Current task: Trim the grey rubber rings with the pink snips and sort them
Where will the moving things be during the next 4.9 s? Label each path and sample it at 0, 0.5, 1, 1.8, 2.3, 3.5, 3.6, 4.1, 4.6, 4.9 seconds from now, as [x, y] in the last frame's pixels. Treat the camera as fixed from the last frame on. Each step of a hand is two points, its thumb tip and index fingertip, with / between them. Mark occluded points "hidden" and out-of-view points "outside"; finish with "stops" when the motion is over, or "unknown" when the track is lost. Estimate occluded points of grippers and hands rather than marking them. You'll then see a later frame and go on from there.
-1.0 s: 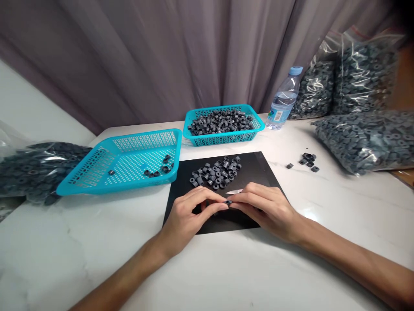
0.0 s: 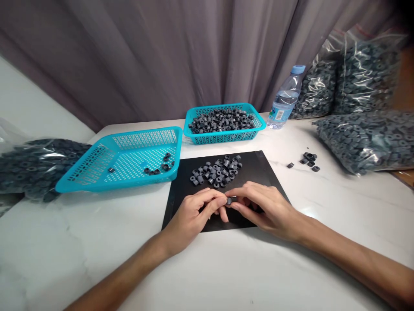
grey rubber ring: [215, 212] [215, 212] [215, 212] [215, 212] [215, 212] [215, 212] [215, 212] [215, 211] [224, 210] [224, 208]
left hand: [224, 199]/[228, 216] [227, 205]/[227, 206] [227, 203]/[228, 197] [223, 198]/[225, 207] [230, 207]/[226, 203] [171, 164]/[164, 173] [188, 177]/[179, 189] [215, 214]/[216, 211] [223, 212]/[226, 208] [223, 212]/[225, 206]
right hand: [236, 206]/[229, 197] [239, 201]/[228, 197] [239, 199]/[231, 201] [237, 200]/[234, 199] [239, 199]/[231, 197] [233, 209]/[243, 220] [233, 209]/[243, 220] [230, 209]/[238, 217] [228, 211]/[232, 209] [230, 209]/[232, 208]

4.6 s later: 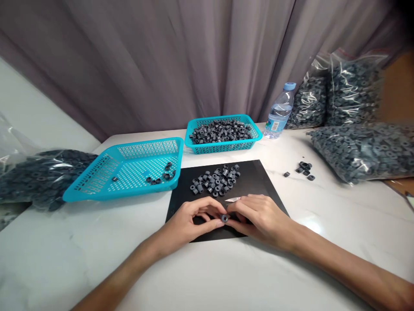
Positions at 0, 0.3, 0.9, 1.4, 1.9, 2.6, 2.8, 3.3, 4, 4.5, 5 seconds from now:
grey rubber ring: [224, 219] [224, 217] [227, 216] [226, 213] [225, 214] [225, 214] [227, 213] [226, 212] [227, 206] [231, 210] [230, 211]
left hand: [223, 221]/[225, 217] [223, 221]/[224, 215] [224, 220]/[227, 215] [224, 211]/[226, 219] [223, 209]/[223, 222] [223, 207]/[224, 219] [228, 218]/[226, 217] [224, 212]/[225, 218] [226, 211]/[222, 208] [227, 211]/[228, 211] [227, 208]/[226, 214]
right hand: [228, 220]/[231, 218] [229, 217]/[232, 217] [231, 218]/[233, 216] [230, 219]/[228, 212] [232, 218]/[224, 208] [232, 218]/[227, 211] [233, 217]/[228, 211] [235, 215]/[229, 213] [236, 212]/[230, 212] [236, 208]/[237, 219] [235, 210]/[238, 222]

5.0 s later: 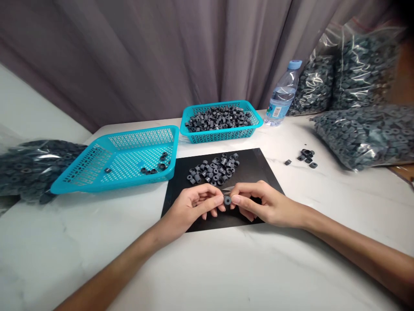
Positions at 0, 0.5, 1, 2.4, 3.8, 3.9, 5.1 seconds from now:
pink snips: [230, 189] [233, 194] [232, 193] [232, 190] [239, 188] [239, 193] [233, 194]
grey rubber ring: [227, 200] [224, 198] [225, 201] [228, 201] [221, 197] stops
left hand: [224, 198]/[223, 204] [222, 196]/[222, 205] [224, 196]/[226, 205] [228, 204]/[227, 201] [222, 196]/[221, 197] [222, 195]/[220, 197] [221, 193]/[223, 194]
right hand: [231, 200]/[235, 212] [232, 205]/[222, 193] [232, 207]/[223, 199] [232, 209]/[235, 203] [246, 192]/[234, 179] [243, 197]/[231, 179] [239, 198]/[230, 182]

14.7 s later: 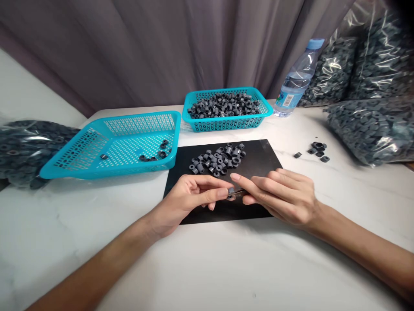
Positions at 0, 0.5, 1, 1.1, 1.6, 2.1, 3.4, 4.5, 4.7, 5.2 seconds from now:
pink snips: [243, 193] [247, 186] [244, 192] [243, 191] [242, 192] [243, 192] [236, 186] [236, 190] [236, 190] hidden
right hand: [245, 193]/[237, 176] [252, 189]/[243, 171] [248, 194]/[240, 175] [247, 193]/[239, 176] [245, 193]/[238, 174] [246, 193]/[237, 173] [238, 195]/[235, 190] [234, 197]/[239, 193] [234, 196]/[237, 190] [242, 192]/[230, 185]

